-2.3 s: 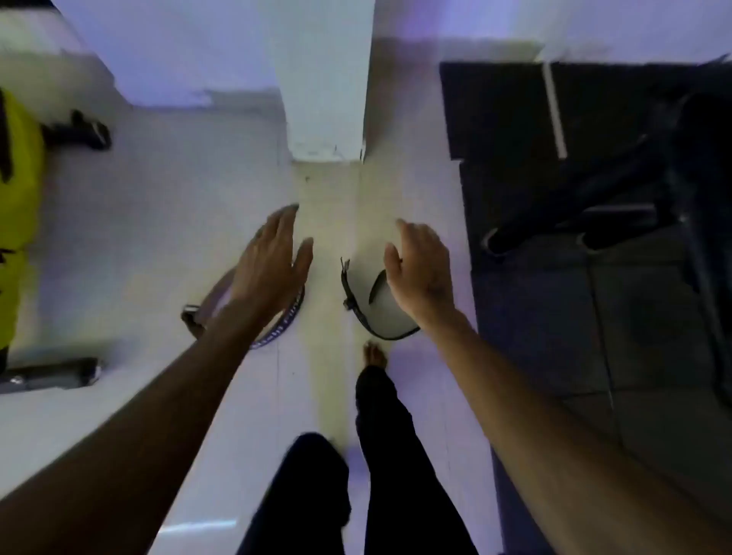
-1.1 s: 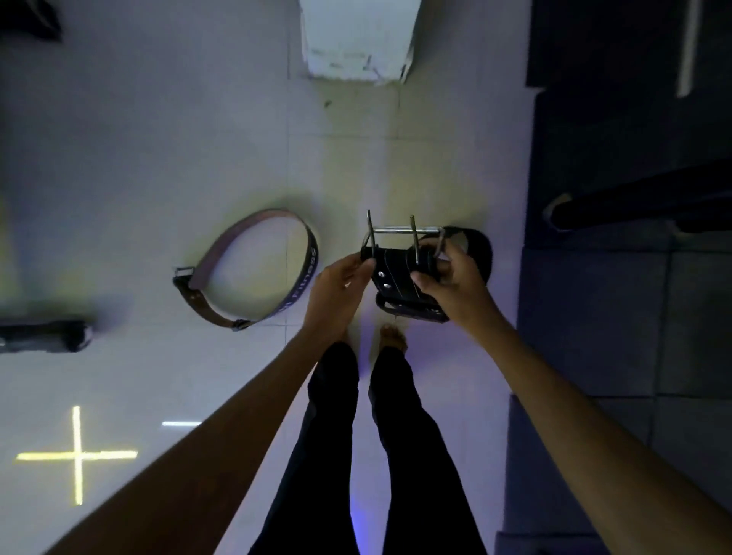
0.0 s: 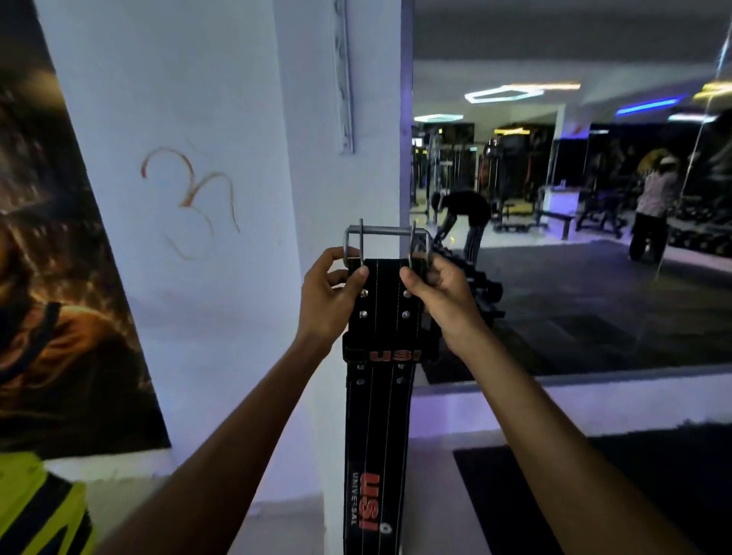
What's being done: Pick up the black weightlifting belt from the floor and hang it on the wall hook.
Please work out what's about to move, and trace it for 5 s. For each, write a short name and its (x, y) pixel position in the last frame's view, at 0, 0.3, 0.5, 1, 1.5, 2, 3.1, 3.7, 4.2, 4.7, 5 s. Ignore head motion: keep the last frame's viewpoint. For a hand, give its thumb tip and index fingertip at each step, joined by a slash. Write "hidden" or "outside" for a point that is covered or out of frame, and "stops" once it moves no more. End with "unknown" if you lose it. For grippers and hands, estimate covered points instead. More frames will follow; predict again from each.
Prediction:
black USI weightlifting belt: (379, 400) (381, 305) (380, 270) (360, 269) (357, 276) (354, 287) (363, 304) (368, 313) (386, 303) (379, 272) (365, 249)
left hand: (363, 269)/(361, 259) (349, 154)/(346, 145) (349, 103)/(345, 94) (321, 70)/(314, 68) (315, 76)/(307, 75) (313, 84)/(308, 82) (361, 374)/(361, 370) (363, 345)/(359, 361) (359, 151)/(358, 150) (356, 160)/(351, 145) (338, 149)/(337, 138)
right hand: (401, 273)/(402, 266) (393, 153)/(394, 153) (394, 111)/(392, 112) (368, 237)/(369, 234) (367, 249)/(373, 238) (363, 361)/(366, 344) (372, 113)/(376, 109) (384, 143)/(388, 139) (401, 159)/(406, 144) (388, 153)/(388, 148) (372, 143)/(372, 135)

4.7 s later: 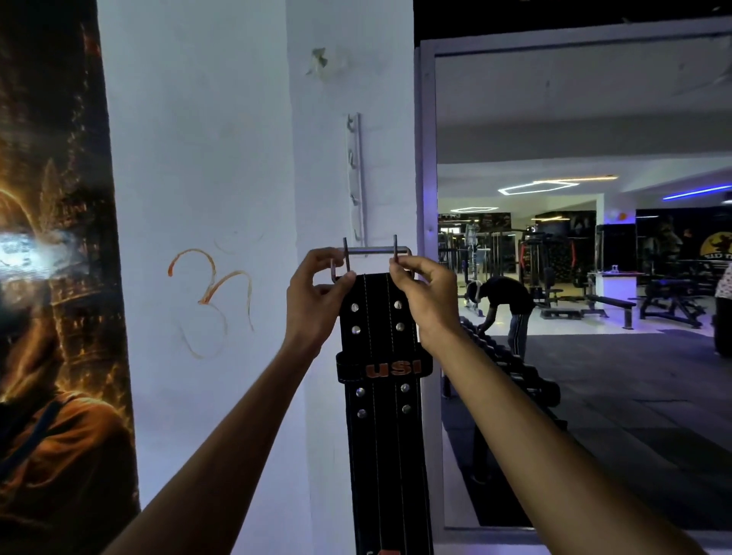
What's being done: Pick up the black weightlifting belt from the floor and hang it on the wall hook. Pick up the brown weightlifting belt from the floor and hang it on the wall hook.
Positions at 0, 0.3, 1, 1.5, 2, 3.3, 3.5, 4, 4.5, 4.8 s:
black USI weightlifting belt: (385, 406) (363, 357) (355, 331) (355, 328) (355, 334) (363, 312) stops
left hand: (352, 273)/(346, 257) (341, 256)/(340, 246) (339, 245)/(335, 241) (340, 240)/(332, 220) (341, 248)/(334, 248) outside outside unknown
right hand: (392, 265)/(392, 259) (380, 249)/(379, 241) (372, 238)/(371, 233) (371, 238)/(376, 225) (372, 241)/(382, 233) outside outside outside outside outside

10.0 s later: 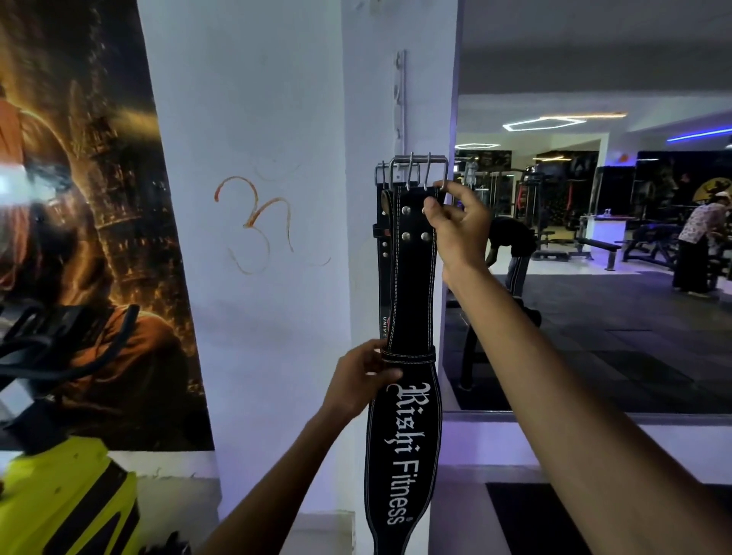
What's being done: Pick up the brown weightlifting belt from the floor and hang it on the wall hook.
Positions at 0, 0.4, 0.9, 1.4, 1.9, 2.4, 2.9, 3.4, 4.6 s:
brown and black Rishi Fitness weightlifting belt: (408, 360) (415, 366) (438, 328) (431, 286) (403, 227) (401, 197) (406, 190) (405, 192) (400, 211)
left hand: (398, 374)/(396, 354) (383, 266)/(376, 252) (421, 206)/(423, 174) (413, 192)/(423, 176) (397, 128)/(389, 116) (394, 98)/(396, 102) (393, 95)/(394, 101) (393, 101)/(391, 118) (387, 132)/(372, 118)
right hand: (428, 204)/(439, 187) (429, 218)/(450, 203) (450, 200)/(456, 176) (431, 179)/(431, 173) (409, 135)/(408, 133) (405, 100)/(417, 90) (402, 97)/(411, 90) (403, 99)/(412, 94) (408, 137)/(412, 121)

